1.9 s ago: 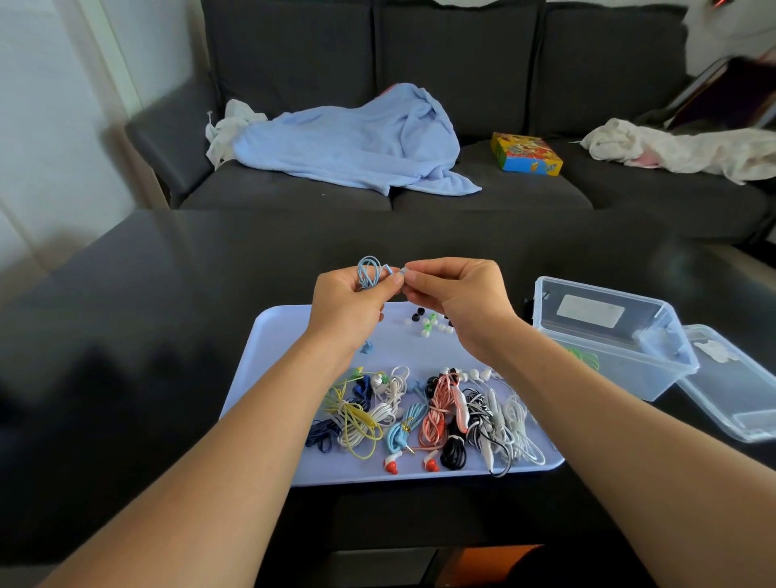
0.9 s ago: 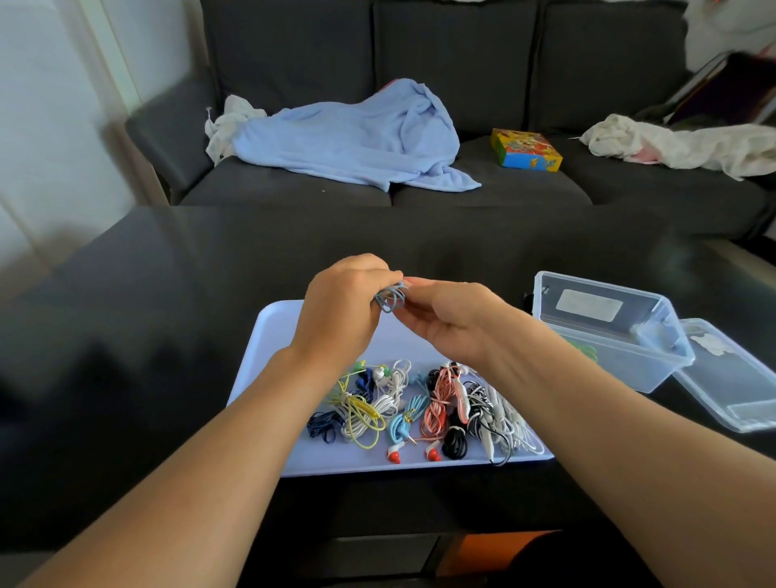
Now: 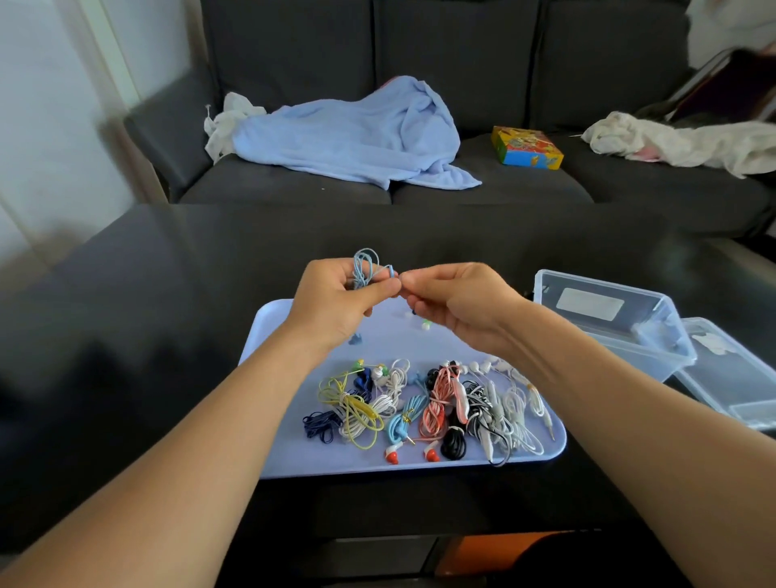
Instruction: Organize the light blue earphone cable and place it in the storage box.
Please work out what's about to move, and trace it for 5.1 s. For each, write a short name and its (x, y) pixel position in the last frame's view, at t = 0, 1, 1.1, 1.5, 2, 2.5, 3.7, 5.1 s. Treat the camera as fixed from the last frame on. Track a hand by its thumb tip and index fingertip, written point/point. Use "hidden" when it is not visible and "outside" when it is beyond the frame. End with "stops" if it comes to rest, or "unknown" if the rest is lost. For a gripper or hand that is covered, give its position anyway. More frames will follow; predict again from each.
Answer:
light blue earphones: (366, 268) (363, 262) (361, 261) (360, 267) (367, 260) (374, 278) (313, 267) (341, 264)
left hand: (393, 283)/(392, 280) (402, 268)/(403, 257) (401, 268)/(404, 256) (399, 271)/(400, 263) (405, 266)/(407, 256) (394, 277)/(388, 313) (372, 287)/(334, 261) (389, 287)/(367, 263)
right hand: (403, 283)/(396, 283) (407, 255)/(390, 263) (412, 252)/(385, 261) (404, 262)/(392, 269) (414, 253)/(402, 261) (418, 261)/(409, 278) (401, 290)/(398, 282) (415, 289)/(407, 276)

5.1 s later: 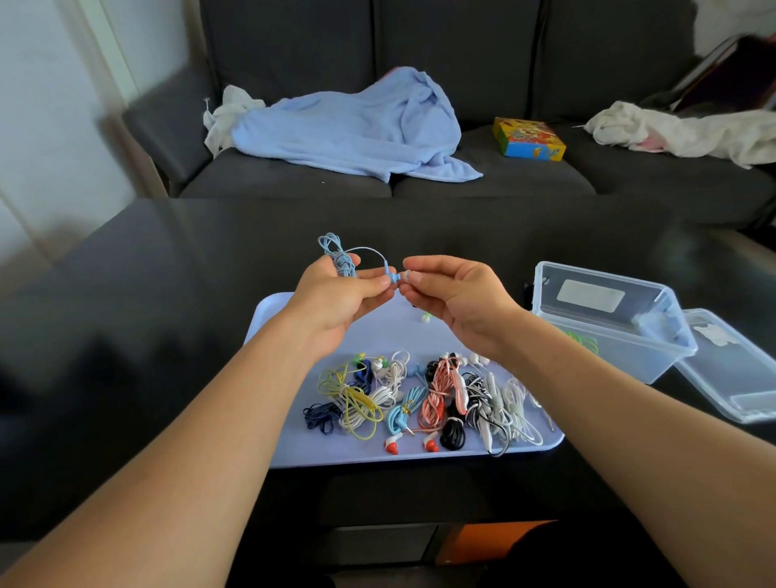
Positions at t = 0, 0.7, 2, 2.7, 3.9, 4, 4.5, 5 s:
light blue ear tip: (405, 276) (402, 281) (401, 286) (398, 282) (404, 251) (404, 254) (410, 247) (406, 253)
left hand: (387, 279)/(366, 256) (392, 281)/(372, 263) (393, 294)/(367, 270) (399, 290)/(368, 276) (409, 259)/(411, 259) (407, 262)/(409, 261) (414, 254)/(417, 252) (413, 260)/(412, 258)
right hand: (414, 281)/(406, 268) (412, 283)/(407, 274) (407, 293)/(406, 281) (401, 287)/(403, 271) (412, 262)/(404, 243) (408, 267)/(400, 248) (419, 257)/(409, 237) (414, 264)/(405, 246)

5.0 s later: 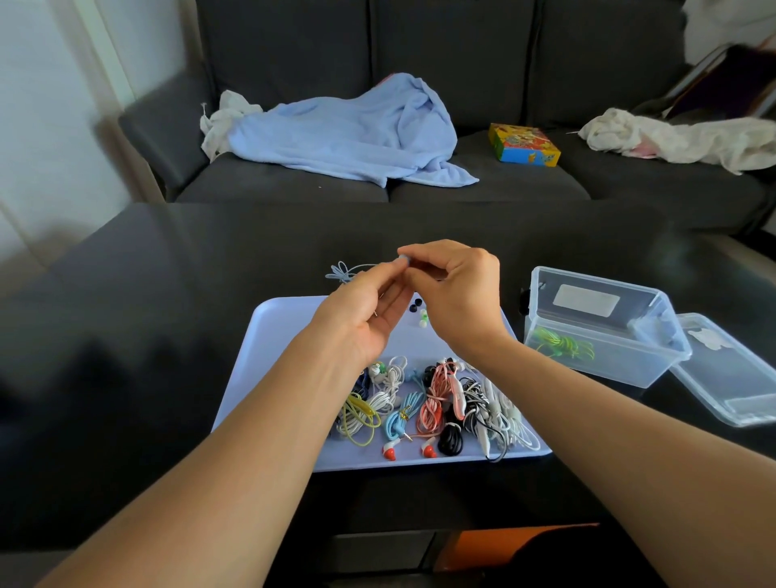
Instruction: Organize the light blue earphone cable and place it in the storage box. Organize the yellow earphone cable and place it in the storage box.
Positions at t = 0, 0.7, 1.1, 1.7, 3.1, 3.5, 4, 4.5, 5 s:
light blue earphones: (342, 273) (346, 253) (367, 262) (402, 264) hidden (586, 320) stops
yellow earphones: (358, 415) (358, 415) (358, 415) (358, 415) (358, 415) (358, 415) (358, 414) (385, 298) (345, 313)
light blue ear tip: (403, 258) (409, 266) (421, 279) (454, 291) hidden hidden hidden hidden hidden
left hand: (410, 265)/(409, 263) (400, 236)/(394, 257) (422, 284)/(393, 276) (448, 266)/(439, 283) (462, 280)/(466, 302) (364, 351)/(341, 365) (311, 355)/(332, 358) (372, 258)/(385, 316) (363, 305)/(384, 308)
right hand: (411, 269)/(402, 252) (407, 277)/(407, 257) (417, 292)/(415, 274) (447, 298)/(453, 302) (534, 282)/(522, 270) (402, 346)/(399, 342) (332, 409)/(367, 404) (378, 299)/(379, 310) (444, 302)/(419, 283)

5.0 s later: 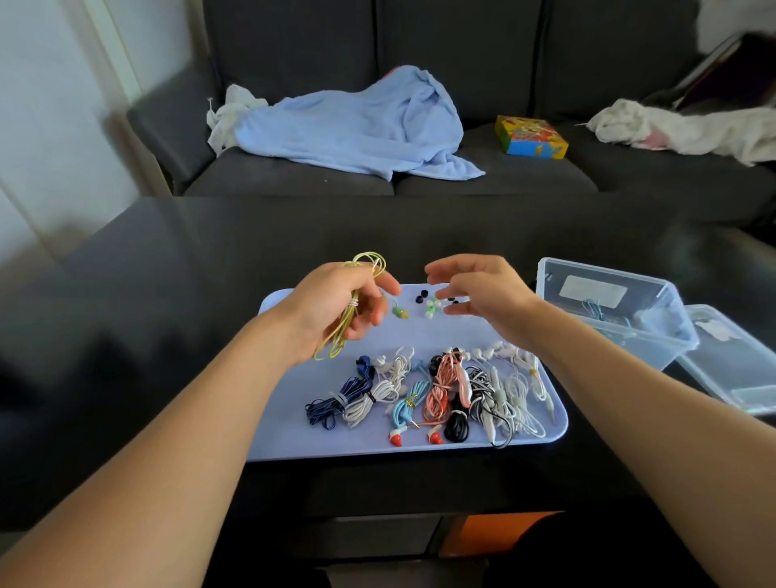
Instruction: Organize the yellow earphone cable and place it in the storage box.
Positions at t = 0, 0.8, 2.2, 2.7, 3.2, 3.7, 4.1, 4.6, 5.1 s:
green ear tip: (429, 312) (400, 289) (397, 272) (399, 274) (400, 278) (397, 281) (400, 282) (403, 273) (398, 283)
left hand: (371, 294)/(392, 297) (362, 269)/(372, 292) (373, 277)/(377, 267) (389, 278)/(390, 273) (387, 277)/(390, 272) (389, 280)/(392, 276) (390, 278)/(398, 279) (394, 269)/(406, 274) (391, 277)/(402, 282)
right hand: (451, 293)/(426, 274) (391, 300)/(385, 288) (401, 276)/(397, 270) (405, 284)/(397, 280) (406, 285)/(401, 277) (404, 287)/(401, 281) (407, 287)/(405, 283) (405, 283)/(406, 273) (404, 291)/(402, 280)

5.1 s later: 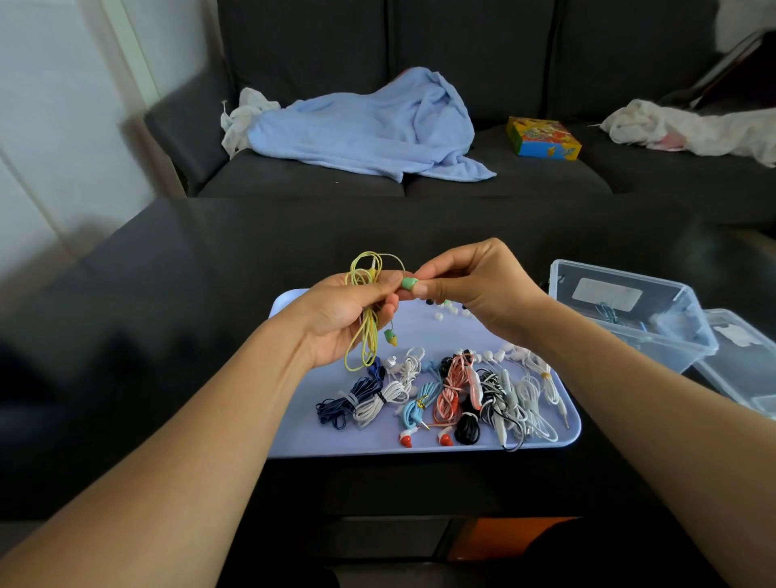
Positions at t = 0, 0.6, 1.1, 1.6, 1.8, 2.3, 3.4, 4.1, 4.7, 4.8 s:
yellow earphones: (365, 306) (363, 294) (362, 296) (370, 299) (375, 298) (376, 280) (369, 282) (382, 258) (373, 285) (373, 284)
green ear tip: (410, 284) (412, 285) (412, 275) (418, 270) (425, 274) (420, 248) (420, 261) (426, 266) stops
left hand: (403, 278)/(413, 283) (406, 278)/(409, 271) (402, 275)/(408, 265) (408, 273)/(421, 266) (417, 276)/(421, 268) (412, 255)/(412, 241) (409, 265)/(410, 247) (415, 273)/(411, 251) (416, 270)/(418, 259) (415, 270)/(416, 257)
right hand: (415, 292)/(413, 281) (416, 293)/(415, 282) (408, 282)/(415, 273) (426, 277)/(424, 275) (431, 278)/(436, 266) (428, 252)/(424, 246) (429, 266)/(425, 254) (439, 272)/(428, 264) stops

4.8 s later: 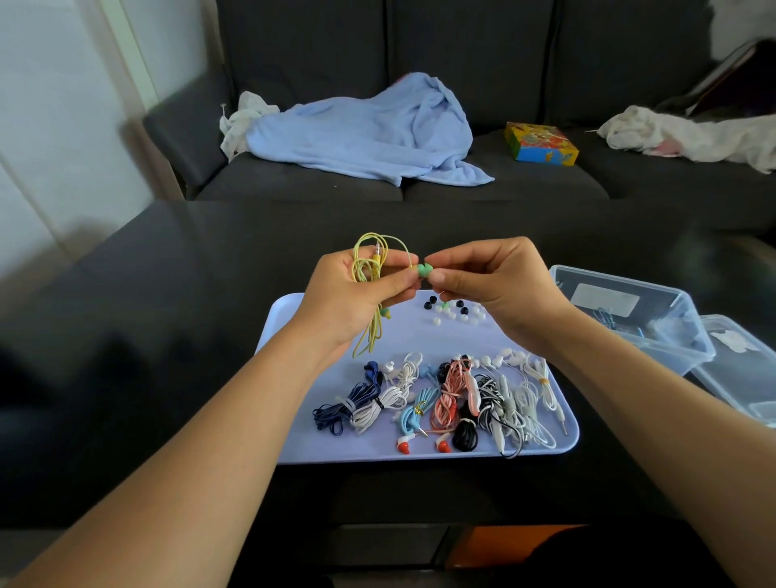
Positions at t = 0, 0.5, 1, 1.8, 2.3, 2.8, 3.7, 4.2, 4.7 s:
yellow earphones: (371, 289) (370, 280) (370, 296) (360, 296) (361, 297) (359, 300) (358, 309) stops
green ear tip: (444, 306) (444, 306) (444, 306) (444, 306) (444, 306) (444, 306) (444, 306) (420, 290) (397, 275)
left hand: (414, 275)/(414, 262) (413, 279)/(412, 266) (413, 279)/(416, 264) (408, 279)/(406, 270) (408, 273)/(397, 266) (406, 275)/(396, 272) (369, 247)/(361, 259) stops
right hand: (435, 278)/(428, 265) (426, 280)/(422, 271) (439, 283)/(426, 272) (428, 277)/(410, 269) (425, 271)/(402, 265) (421, 273)/(402, 269) (449, 295)/(448, 291) (452, 304)/(446, 308) (402, 278)/(397, 284)

